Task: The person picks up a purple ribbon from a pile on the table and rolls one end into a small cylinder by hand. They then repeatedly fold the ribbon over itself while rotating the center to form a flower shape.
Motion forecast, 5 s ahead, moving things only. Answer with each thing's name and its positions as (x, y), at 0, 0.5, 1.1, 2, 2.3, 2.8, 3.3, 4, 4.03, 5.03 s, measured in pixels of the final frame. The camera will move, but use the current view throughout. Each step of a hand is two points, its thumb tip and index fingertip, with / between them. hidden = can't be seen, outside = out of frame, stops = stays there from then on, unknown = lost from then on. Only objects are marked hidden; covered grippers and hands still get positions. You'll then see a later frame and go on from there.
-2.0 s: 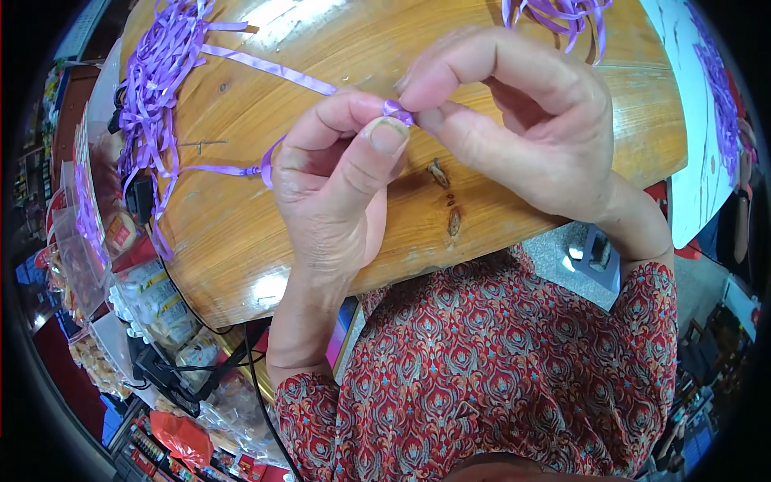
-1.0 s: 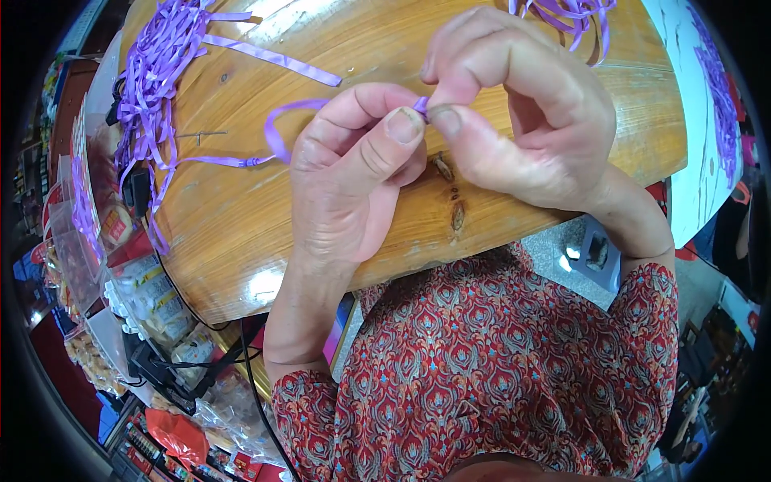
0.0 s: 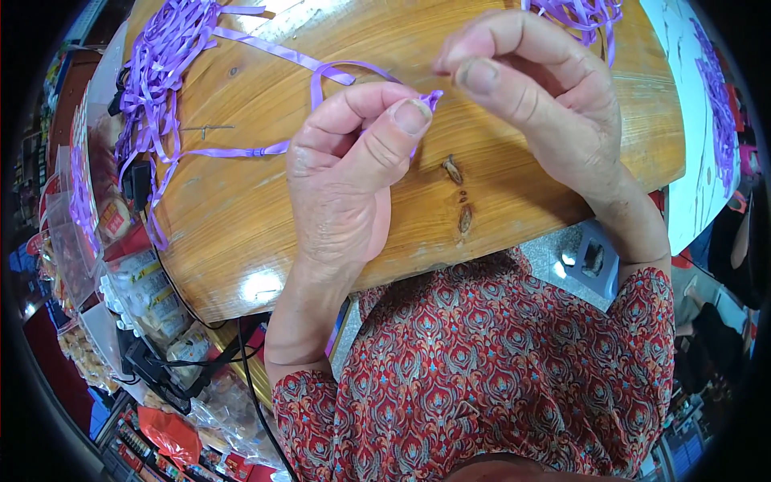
purple satin ribbon: (317, 84) (319, 83) (318, 86) (393, 98) (357, 69) (387, 66) (488, 72) (445, 90) (451, 85) (393, 72)
left hand: (413, 118)/(409, 96) (416, 121)/(414, 105) (413, 118)/(414, 111) (416, 117)/(400, 90) (290, 147)/(284, 122) (254, 195)/(246, 178) (346, 215)/(352, 211) (190, 222)/(198, 219) (184, 221)/(193, 217) (115, 224)/(117, 204)
right hand: (471, 83)/(458, 57) (460, 108)/(460, 97) (451, 138)/(429, 87) (620, 14)/outside unknown

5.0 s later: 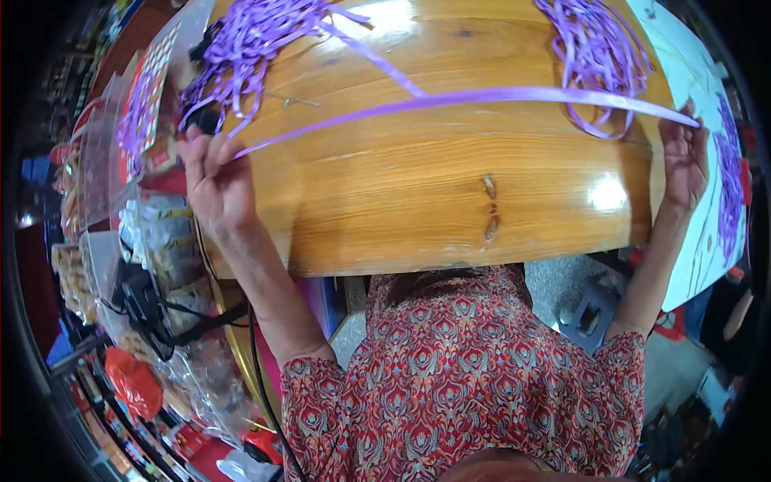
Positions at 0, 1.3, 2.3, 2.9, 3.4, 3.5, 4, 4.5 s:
purple satin ribbon: (470, 96) (459, 133) (454, 137) (454, 145) (458, 153) (460, 154) (460, 164) (462, 156)
left hand: (177, 147)/(189, 129) (415, 157)/(417, 136) (442, 153)/(435, 132) (446, 158)/(436, 137) (452, 167)/(443, 142) (454, 166)/(448, 142) (457, 177)/(449, 150) (459, 170)/(447, 149)
right hand: (706, 140)/(698, 115) (469, 150)/(456, 115) (474, 147)/(464, 123) (474, 153)/(467, 129) (475, 162)/(474, 136) (477, 159)/(479, 136) (476, 172)/(477, 148) (475, 167)/(470, 139)

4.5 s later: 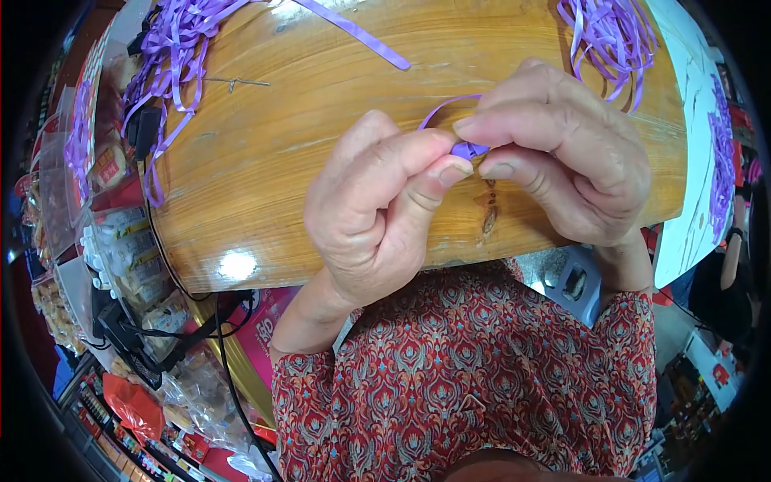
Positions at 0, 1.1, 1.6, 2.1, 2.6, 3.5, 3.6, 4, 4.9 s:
purple satin ribbon: (467, 149) (462, 166) (460, 169) (470, 164) (465, 176) (456, 146) (458, 146) (458, 140) (466, 157)
left hand: (461, 166)/(446, 139) (459, 183)/(446, 150) (457, 188)/(447, 155) (464, 178)/(451, 149) (465, 197)/(451, 164) (441, 159)/(440, 143) (442, 158)/(439, 142) (454, 160)/(438, 135) (464, 172)/(451, 147)
right hand: (486, 165)/(482, 128) (499, 179)/(494, 148) (493, 179)/(486, 152) (506, 163)/(502, 138) (498, 185)/(490, 161) (480, 176)/(473, 132) (480, 174)/(474, 128) (486, 159)/(476, 114) (487, 169)/(480, 124)

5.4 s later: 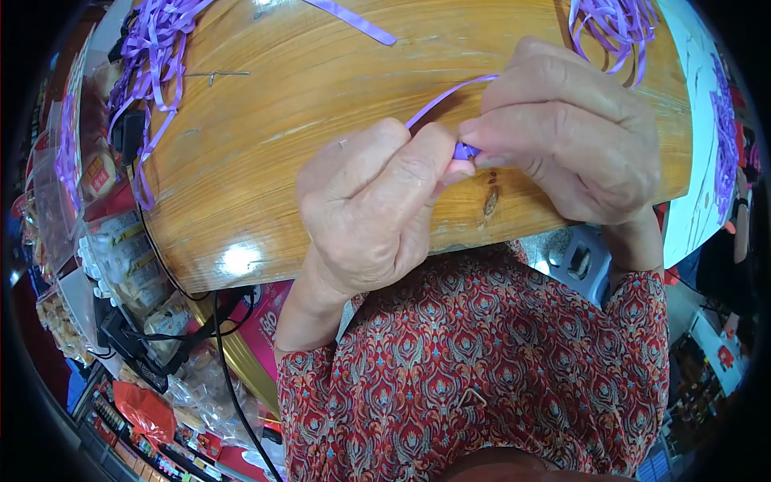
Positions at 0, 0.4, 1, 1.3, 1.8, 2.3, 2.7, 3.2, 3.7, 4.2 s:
purple satin ribbon: (464, 151) (456, 148) (461, 133) (462, 143) (448, 150) (453, 155) (461, 166) (469, 171) (469, 175) (467, 183)
left hand: (464, 162)/(443, 137) (460, 162)/(450, 150) (461, 152)/(447, 127) (471, 164)/(456, 137) (447, 168)/(432, 143) (453, 170)/(435, 141) (459, 178)/(445, 154) (471, 188)/(453, 157) (466, 189)/(454, 162) (456, 200)/(456, 178)
right hand: (496, 168)/(485, 122) (491, 172)/(472, 127) (486, 155)/(466, 83) (488, 157)/(471, 101) (482, 167)/(466, 115) (481, 173)/(474, 125) (486, 181)/(486, 140) (489, 191)/(492, 149) (505, 189)/(487, 143) (488, 216)/(485, 169)

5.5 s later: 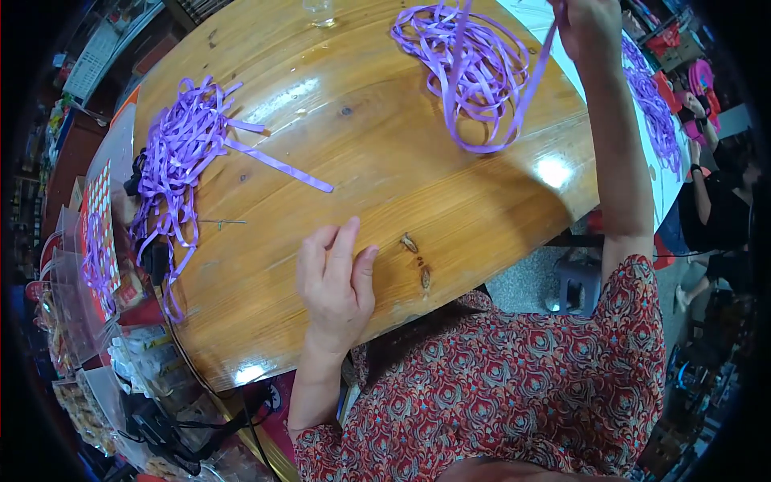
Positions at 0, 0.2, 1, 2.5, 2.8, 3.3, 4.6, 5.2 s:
purple satin ribbon: (518, 120) (533, 98) hidden hidden hidden hidden hidden hidden
purple satin ribbon: hidden hidden hidden (324, 207) (342, 219) (302, 241) (296, 229) (300, 231)
left hand: (369, 249)/(351, 222) (383, 246)/(369, 219) (387, 248)/(375, 240) (158, 275)/(156, 252) (294, 235)/(265, 210) (413, 229)/(409, 224) (390, 201)/(383, 195) (412, 219)/(397, 204)
right hand: outside outside (217, 138)/(209, 133) (522, 130)/(511, 125) (478, 172)/(459, 162) (463, 212)/(451, 199) (445, 234)/(425, 231) (422, 214)/(400, 193)

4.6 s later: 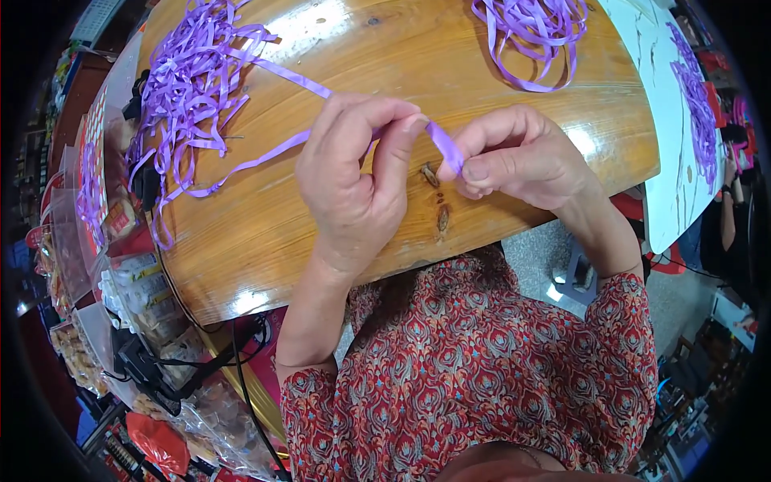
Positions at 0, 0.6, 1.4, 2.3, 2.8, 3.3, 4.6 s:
left hand: (410, 120)/(402, 110) (435, 145)/(418, 124) (412, 126)/(410, 112) (401, 137)/(405, 120) (419, 140)/(423, 133) (404, 133)/(400, 127) (398, 149)/(391, 130)
right hand: (475, 168)/(450, 160) (448, 140)/(425, 109) (443, 131)/(428, 106) (438, 143)/(418, 115) (446, 114)/(411, 121) (418, 125)/(420, 114) (434, 144)/(422, 122)

